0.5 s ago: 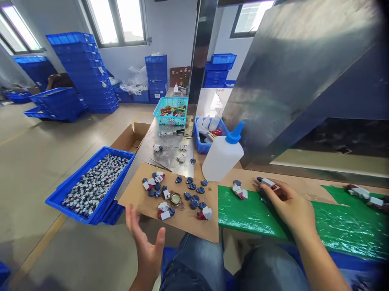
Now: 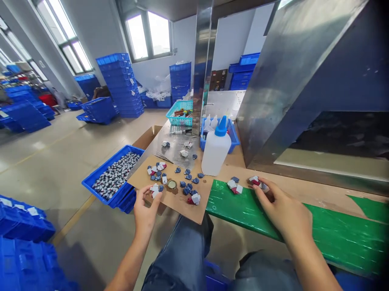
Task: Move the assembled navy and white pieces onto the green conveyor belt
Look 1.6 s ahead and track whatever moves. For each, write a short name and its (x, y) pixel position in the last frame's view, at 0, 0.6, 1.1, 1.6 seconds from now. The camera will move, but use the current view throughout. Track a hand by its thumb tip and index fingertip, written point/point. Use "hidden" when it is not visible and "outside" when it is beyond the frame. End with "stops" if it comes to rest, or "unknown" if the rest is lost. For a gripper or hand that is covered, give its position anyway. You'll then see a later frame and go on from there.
navy, white and red assembled piece: (154, 192) (160, 194) (182, 200) (224, 229)
left hand: (159, 192)/(153, 188) (152, 186)/(165, 198) (172, 193)/(190, 203) (213, 215)/(232, 249)
right hand: (254, 187)/(258, 179) (261, 185)/(266, 178) (270, 188)/(268, 182) (226, 238)/(224, 229)

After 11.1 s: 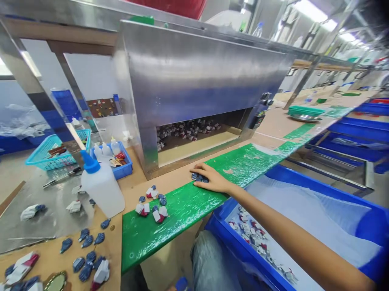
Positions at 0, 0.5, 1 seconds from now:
bunch of small navy plastic parts: (199, 177) (179, 189) (177, 193)
right hand: (194, 184)/(190, 171) (175, 194)/(171, 187) (199, 166)/(189, 167)

